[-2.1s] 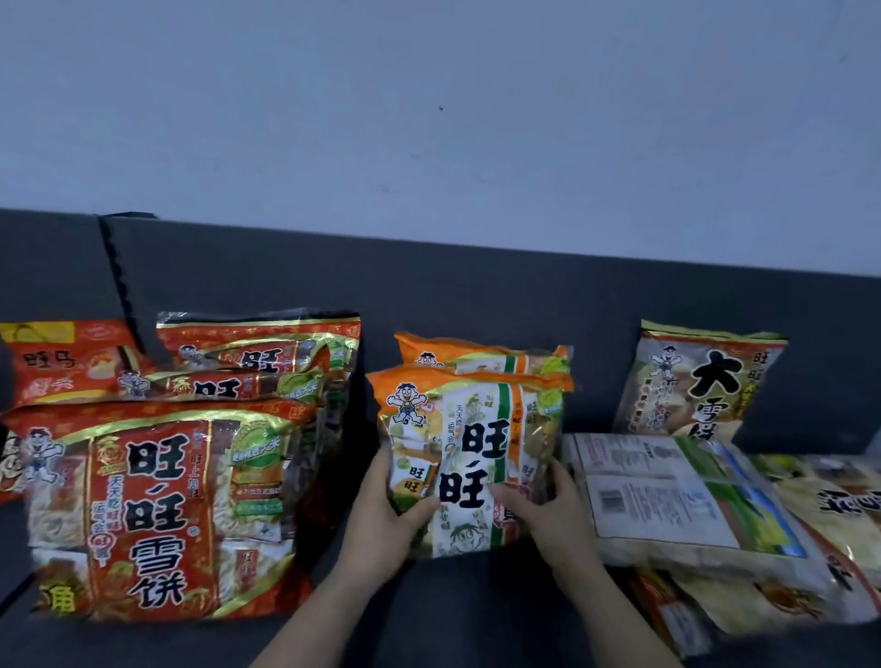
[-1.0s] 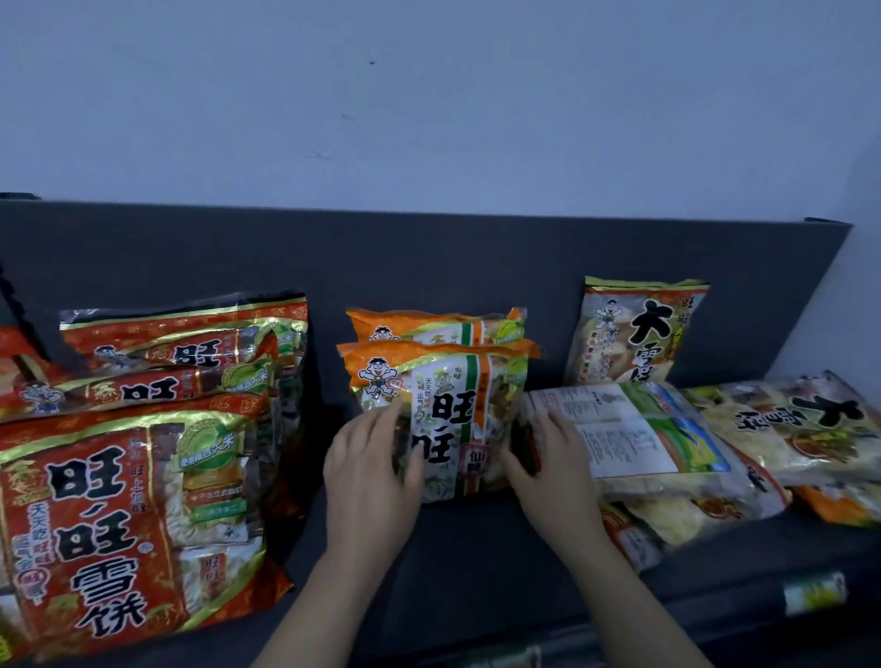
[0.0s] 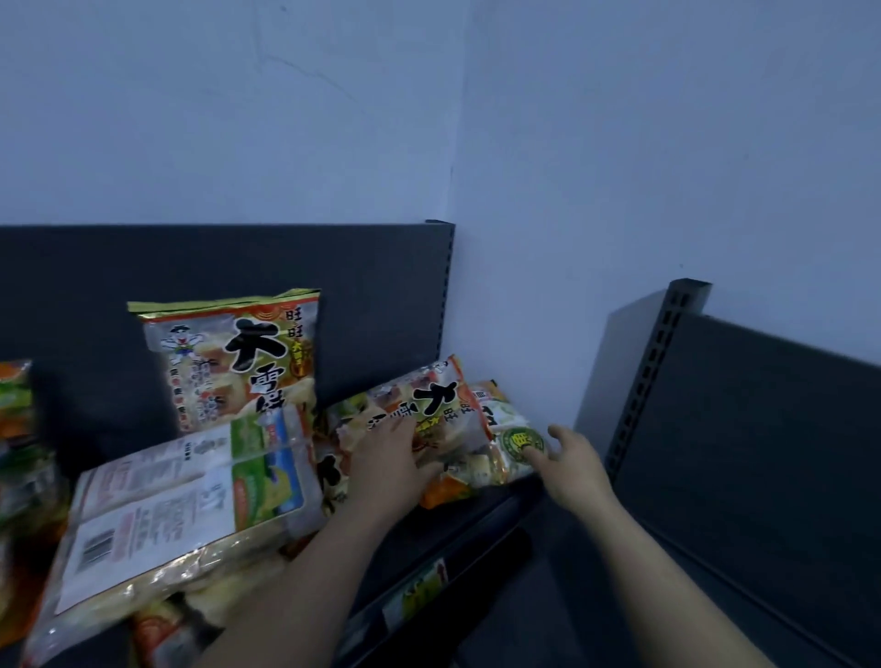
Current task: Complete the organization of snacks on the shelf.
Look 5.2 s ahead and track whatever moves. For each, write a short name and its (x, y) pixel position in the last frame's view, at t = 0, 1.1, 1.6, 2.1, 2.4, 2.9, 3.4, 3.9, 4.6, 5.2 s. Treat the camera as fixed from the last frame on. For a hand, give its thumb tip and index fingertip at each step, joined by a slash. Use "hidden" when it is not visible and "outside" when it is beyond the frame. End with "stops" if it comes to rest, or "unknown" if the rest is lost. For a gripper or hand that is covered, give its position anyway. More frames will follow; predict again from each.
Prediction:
orange and white senbei cracker bag: (493, 443) (524, 446) (589, 422) (516, 349) (363, 390) outside outside outside outside outside
gold-edged big snow cracker bag: (406, 413) (407, 416) (421, 437) stops
left hand: (447, 460)/(424, 417) (463, 436)/(440, 418) (580, 448)/(580, 454) (462, 413)/(451, 329) (265, 451)/(265, 343) outside outside outside outside (142, 505)/(127, 435)
right hand: (524, 448)/(546, 440) (594, 405)/(602, 411) (700, 377)/(712, 386) (575, 368)/(653, 293) (401, 410)/(443, 361) outside/(30, 417) outside outside outside (320, 475)/(368, 435)

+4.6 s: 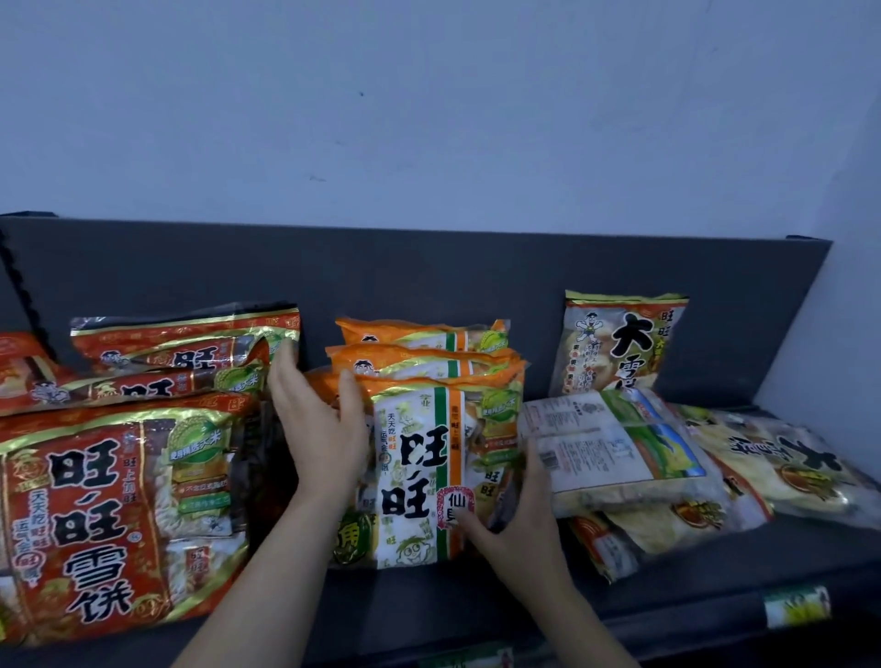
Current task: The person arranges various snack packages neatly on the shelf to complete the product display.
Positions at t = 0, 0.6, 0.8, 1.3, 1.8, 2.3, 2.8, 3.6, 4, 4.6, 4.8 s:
orange and white senbei cracker bag: (420, 468) (389, 459) stops
gold-edged big snow cracker bag: (774, 461) (774, 461) (756, 457) (735, 463) (783, 394) (759, 390) (715, 369) (734, 364) (751, 361) (836, 307) (836, 307)
gold-edged big snow cracker bag: (617, 448) (617, 448) (617, 448) (617, 448) (617, 448) (617, 448) (617, 448) (623, 448) (661, 358) (699, 378) (768, 375)
left hand: (345, 369)/(292, 338) (641, 433)/(625, 382) (692, 443)/(666, 407) (723, 421)/(688, 400) (800, 391)/(709, 339) (764, 389)/(725, 368) (719, 386)/(686, 347) (681, 495)/(640, 406) (647, 375)/(637, 351) (671, 345)/(674, 350) (741, 334)/(711, 333)
right hand: (450, 505)/(527, 427) (747, 457)/(781, 436) (825, 472)/(850, 469) (822, 481)/(853, 500) (879, 386)/outside (819, 385)/(868, 362) (741, 379)/(747, 356) (724, 409)/(738, 396) (711, 414)/(703, 397) (762, 380)/(734, 372) (811, 387)/(793, 364)

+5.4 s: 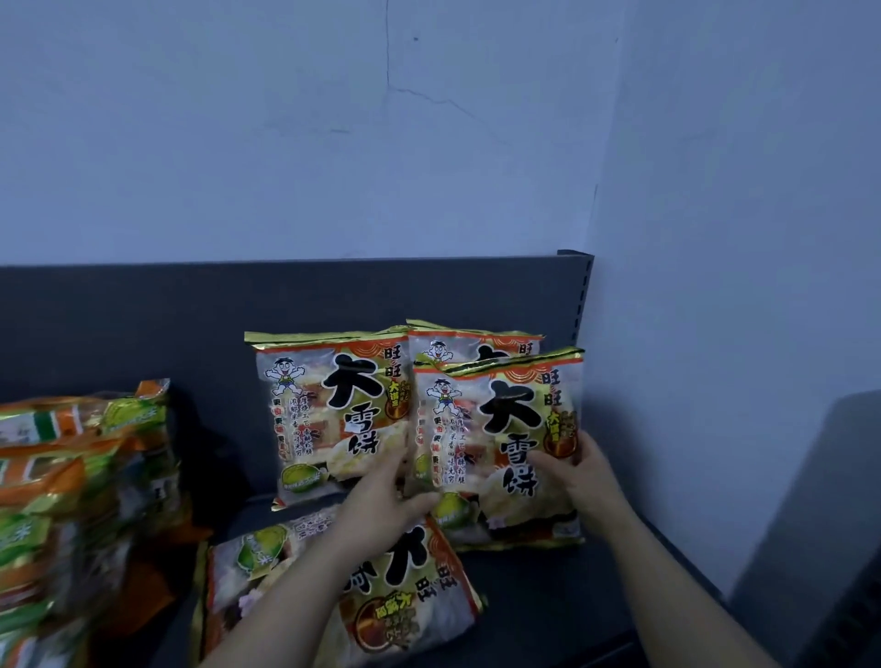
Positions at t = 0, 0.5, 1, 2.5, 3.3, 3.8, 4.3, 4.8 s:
gold-edged big snow cracker bag: (475, 344) (475, 344) (475, 344) (475, 344) (482, 350) (362, 348) (361, 362) (390, 363)
gold-edged big snow cracker bag: (498, 452) (475, 438) (475, 437) (475, 437) (491, 381) (372, 380) (367, 378) (398, 380)
gold-edged big snow cracker bag: (351, 585) (351, 585) (329, 615) (480, 475) (496, 507) (377, 499) (381, 503) (414, 503)
gold-edged big snow cracker bag: (335, 413) (335, 413) (335, 413) (335, 413) (335, 413) (335, 413) (334, 345) (375, 340)
left hand: (444, 492)/(420, 439) (445, 496)/(411, 425) (356, 549)/(302, 503) (474, 463)/(398, 405) (485, 491)/(420, 423) (358, 506)/(312, 445) (307, 442)/(292, 411) (351, 464)/(317, 417)
right hand: (524, 461)/(542, 436) (476, 462)/(526, 417) (447, 535)/(491, 509) (541, 389)/(515, 396) (568, 427)/(517, 417) (430, 408)/(411, 406) (429, 413)/(405, 415) (459, 415)/(442, 422)

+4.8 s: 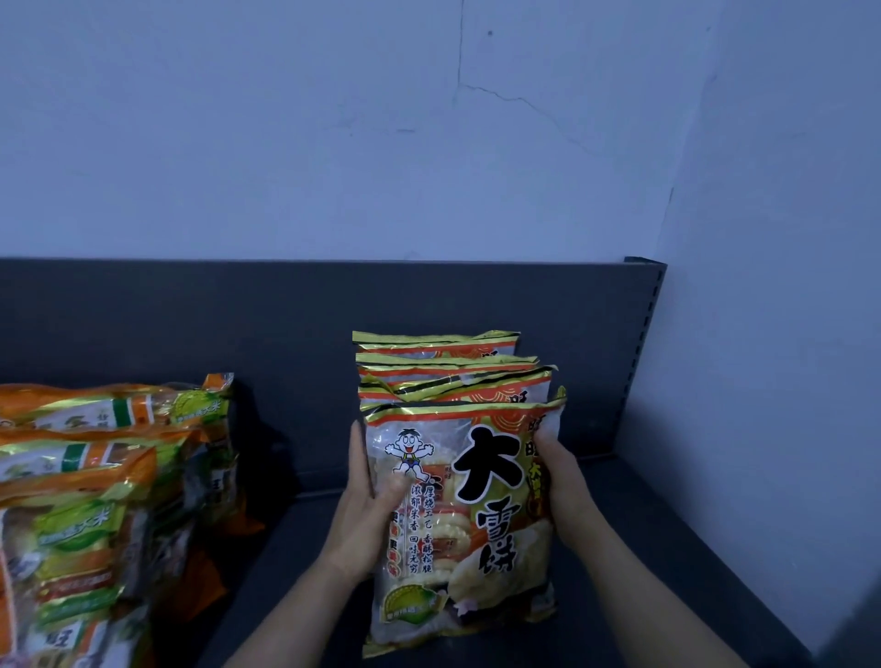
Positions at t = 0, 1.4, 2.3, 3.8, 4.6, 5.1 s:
gold-edged big snow cracker bag: (447, 369) (439, 397) (439, 397) hidden hidden hidden
gold-edged big snow cracker bag: (464, 516) (487, 504) (487, 504) hidden hidden hidden
gold-edged big snow cracker bag: (435, 346) (408, 362) (408, 362) hidden hidden hidden
left hand: (412, 476)/(372, 420) (321, 580)/(299, 509) outside unknown
right hand: (522, 430)/(498, 434) (435, 563)/(460, 499) outside unknown

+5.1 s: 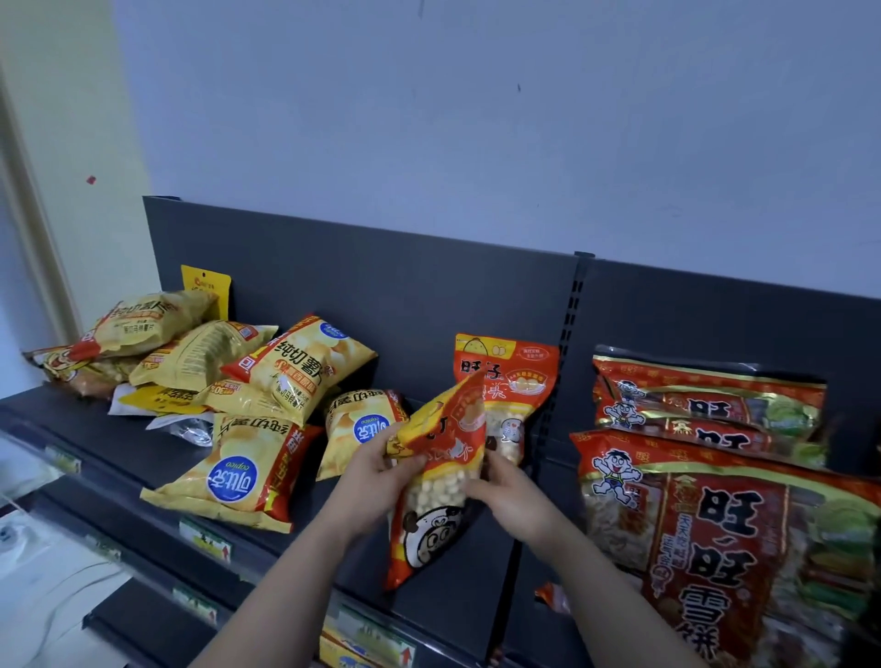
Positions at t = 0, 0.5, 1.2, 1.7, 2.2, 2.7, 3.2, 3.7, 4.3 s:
red Wangzai mini bun snack bag: (438, 475) (470, 436) (479, 416) (479, 411) (481, 412) (481, 414) (486, 411) stops
left hand: (426, 459)/(428, 436) (467, 472)/(451, 409) (468, 475)/(452, 402) (458, 410)/(460, 398) (454, 383)/(453, 405) (435, 376)/(439, 396) (457, 465)/(450, 414) (444, 449)/(441, 418) (255, 397)/(244, 378)
right hand: (452, 482)/(452, 451) (476, 465)/(492, 459) (478, 479)/(488, 436) (488, 452)/(501, 439) (464, 462)/(493, 450) (468, 467)/(492, 450) (471, 471)/(493, 445) (483, 474)/(519, 445) (347, 434)/(359, 413)

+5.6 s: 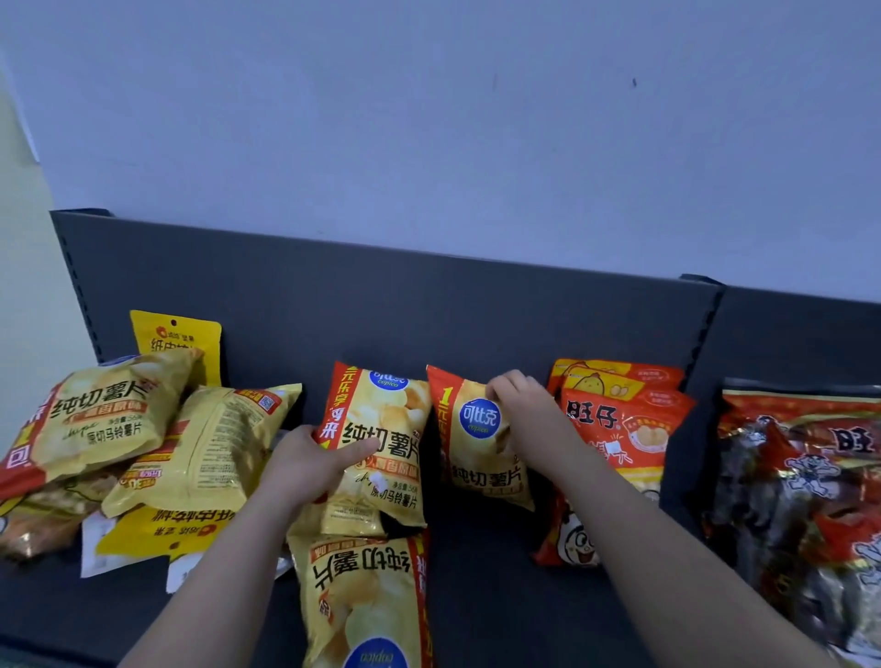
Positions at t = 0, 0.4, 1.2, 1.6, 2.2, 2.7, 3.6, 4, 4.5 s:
yellow Copico potato chip bag: (482, 441) (469, 439) (482, 391) stops
yellow Copico potato chip bag: (374, 441) (368, 433) (456, 418) (486, 455) (486, 475) (474, 474) (471, 479) stops
yellow Copico potato chip bag: (368, 606) (368, 606) (368, 606) (368, 606) (368, 606) (368, 606) (368, 606) (369, 648) (360, 652)
left hand: (380, 444)/(345, 450) (371, 439)/(332, 437) (443, 453)/(414, 411) (477, 493)/(460, 453) (468, 506)/(452, 458) (456, 512)/(439, 464) (412, 478)/(393, 454) (352, 552)/(307, 577) outside/(320, 609)
right hand: (505, 429)/(488, 401) (483, 433)/(486, 400) (486, 421)/(489, 401) (502, 486)/(524, 444) (494, 513)/(519, 449) (481, 516)/(501, 462) (486, 521)/(527, 484) (441, 571)/(462, 557) (414, 587)/(423, 568)

